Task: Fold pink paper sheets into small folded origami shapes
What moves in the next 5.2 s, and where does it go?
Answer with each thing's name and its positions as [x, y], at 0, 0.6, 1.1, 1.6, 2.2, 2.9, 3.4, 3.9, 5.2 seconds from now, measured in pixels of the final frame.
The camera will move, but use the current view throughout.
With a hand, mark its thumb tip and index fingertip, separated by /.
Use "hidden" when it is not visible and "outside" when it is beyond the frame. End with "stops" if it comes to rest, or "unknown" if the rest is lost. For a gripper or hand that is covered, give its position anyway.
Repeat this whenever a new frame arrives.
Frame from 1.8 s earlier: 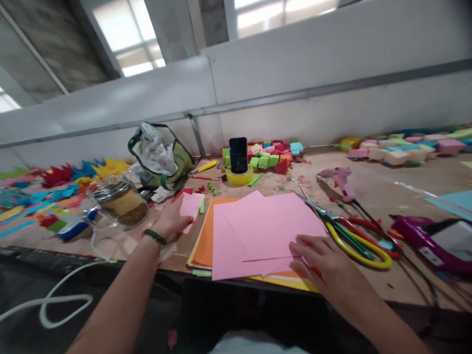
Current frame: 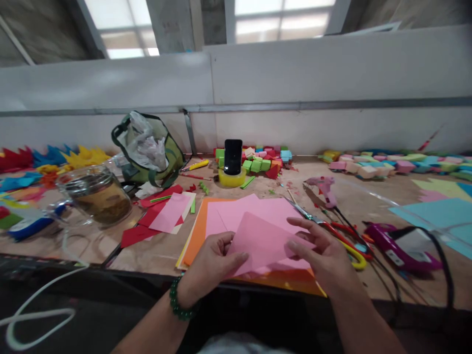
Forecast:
large pointed pink paper sheet: [264, 243] [279, 267] [290, 282] [288, 285] [281, 257] [279, 257] [264, 242] [262, 248] [270, 239]
left hand: [255, 252]/[250, 251] [250, 247]/[243, 266] [246, 247]/[238, 250] [246, 243]/[241, 247] [238, 268]/[252, 262] [234, 266]/[251, 256] [258, 286]/[253, 253] [251, 277]/[250, 251] [255, 265]/[248, 224]
right hand: [288, 239]/[288, 221] [302, 262]/[286, 242] [304, 262]/[301, 238] [301, 254]/[298, 242] [315, 261]/[322, 261] [312, 265]/[305, 264] [264, 262]/[258, 262] [237, 236]/[250, 239] [281, 247]/[290, 222]

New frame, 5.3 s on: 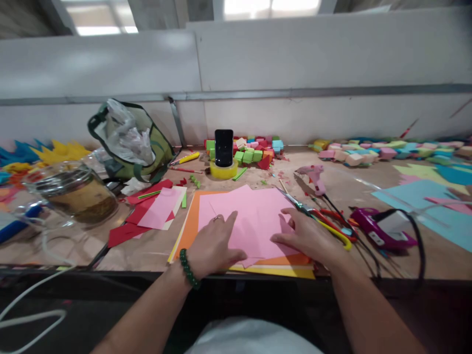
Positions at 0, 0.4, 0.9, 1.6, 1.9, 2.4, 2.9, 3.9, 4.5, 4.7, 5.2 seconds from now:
large pointed pink paper sheet: [263, 228] [264, 227] [272, 230] [269, 233] [267, 224] [271, 231] [303, 246] [286, 252] stops
pink paper triangle: [231, 203] [208, 208] [197, 211] stops
left hand: [243, 252]/[237, 213] [206, 216]/[199, 198] [256, 254]/[266, 258] [264, 229]/[252, 230] [260, 220]/[250, 225] [276, 226]/[273, 184] [304, 213]/[280, 224] [273, 237]/[248, 244] [280, 236]/[268, 243] [278, 227]/[267, 242] [281, 236]/[267, 244]
right hand: [274, 234]/[281, 212] [292, 223]/[287, 214] [299, 235]/[294, 225] [289, 245]/[295, 228] [281, 235]/[289, 233] [296, 239]/[310, 252] [344, 216]/[323, 190] [297, 244]/[297, 223] [299, 237]/[303, 222] stops

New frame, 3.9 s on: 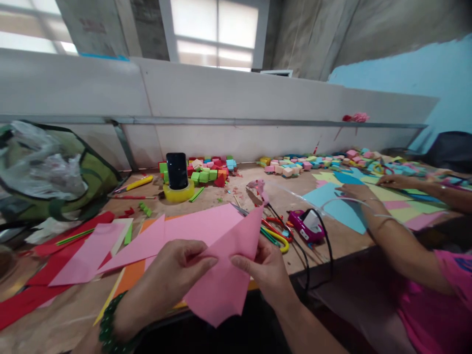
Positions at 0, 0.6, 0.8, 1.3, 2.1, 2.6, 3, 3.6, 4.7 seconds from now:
large pointed pink paper sheet: [227, 267] [231, 262] [230, 263] [230, 264] [227, 271] [229, 269] [226, 268] [222, 272] [218, 279]
left hand: [215, 255]/[192, 269] [220, 253]/[212, 262] [217, 244]/[210, 261] [220, 252]/[212, 263] [214, 250]/[213, 270] [217, 251]/[218, 260] [215, 250]/[215, 262] [210, 255]/[204, 272] [201, 261]/[197, 274]
right hand: [234, 257]/[237, 236] [239, 249]/[244, 233] [239, 248]/[245, 234] [237, 250]/[243, 235] [235, 252]/[244, 232] [237, 252]/[247, 231] [237, 252]/[247, 232] [264, 223]/[273, 205] [272, 233]/[284, 206]

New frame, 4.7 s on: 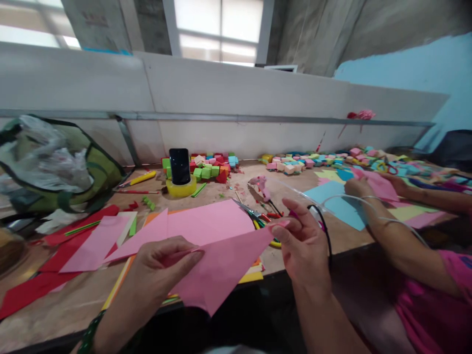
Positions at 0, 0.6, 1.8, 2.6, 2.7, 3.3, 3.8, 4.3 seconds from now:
large pointed pink paper sheet: [220, 267] [218, 271] [218, 274] [212, 275] [212, 275] [210, 277] [214, 289] [214, 282]
left hand: [204, 251]/[199, 263] [204, 255]/[200, 267] [196, 263]/[191, 278] [200, 247]/[196, 261] [199, 247]/[194, 263] [194, 255]/[189, 272] [197, 260]/[190, 280] [198, 250]/[196, 264]
right hand: [272, 225]/[284, 200] [280, 220]/[284, 202] [276, 229]/[286, 201] [273, 227]/[283, 203] [273, 226]/[284, 203] [272, 229]/[290, 204] [280, 230]/[287, 208] [265, 230]/[272, 208]

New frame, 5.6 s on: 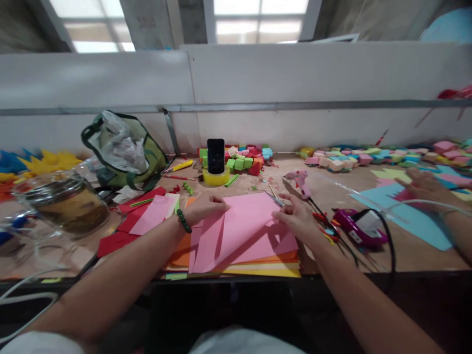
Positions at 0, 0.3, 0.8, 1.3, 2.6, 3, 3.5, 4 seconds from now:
large pointed pink paper sheet: [236, 231] [236, 232] [236, 232] [234, 246] [233, 243] [231, 236] [243, 254] [243, 252]
left hand: [233, 206]/[224, 214] [231, 214]/[222, 221] [233, 215]/[237, 207] [257, 229]/[264, 230] [222, 267]/[224, 275] [216, 231]/[200, 196] [237, 237]/[229, 246] [235, 230]/[232, 235]
right hand: [272, 211]/[277, 196] [271, 218]/[271, 201] [270, 220]/[275, 200] [271, 220]/[275, 202] [246, 226]/[252, 211] [249, 240]/[269, 227] [255, 245]/[272, 244] [248, 229]/[255, 237]

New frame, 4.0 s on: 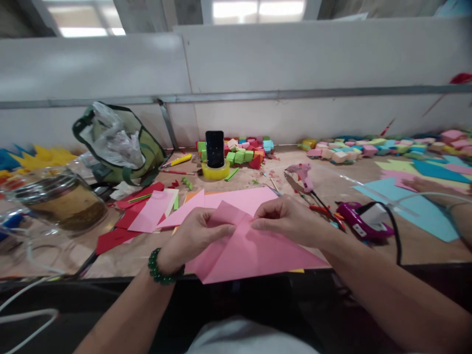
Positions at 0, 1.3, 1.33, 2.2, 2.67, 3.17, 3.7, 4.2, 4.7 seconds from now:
large pointed pink paper sheet: [245, 249] [236, 220] [236, 220] [244, 224] [247, 248] [244, 247] [245, 249] [237, 247] [240, 248]
left hand: [237, 227]/[233, 231] [289, 290]/[265, 245] [289, 291]/[265, 245] [285, 300]/[265, 240] [245, 283]/[232, 238] [252, 277]/[238, 234] [234, 261]/[219, 235] [230, 262]/[216, 236] [224, 254]/[216, 231]
right hand: [250, 226]/[258, 233] [249, 211]/[254, 214] [249, 212]/[254, 214] [277, 247]/[268, 251] [282, 243]/[271, 250] [271, 248]/[257, 245] [291, 247]/[283, 251] [268, 252]/[264, 257] [278, 231]/[268, 232]

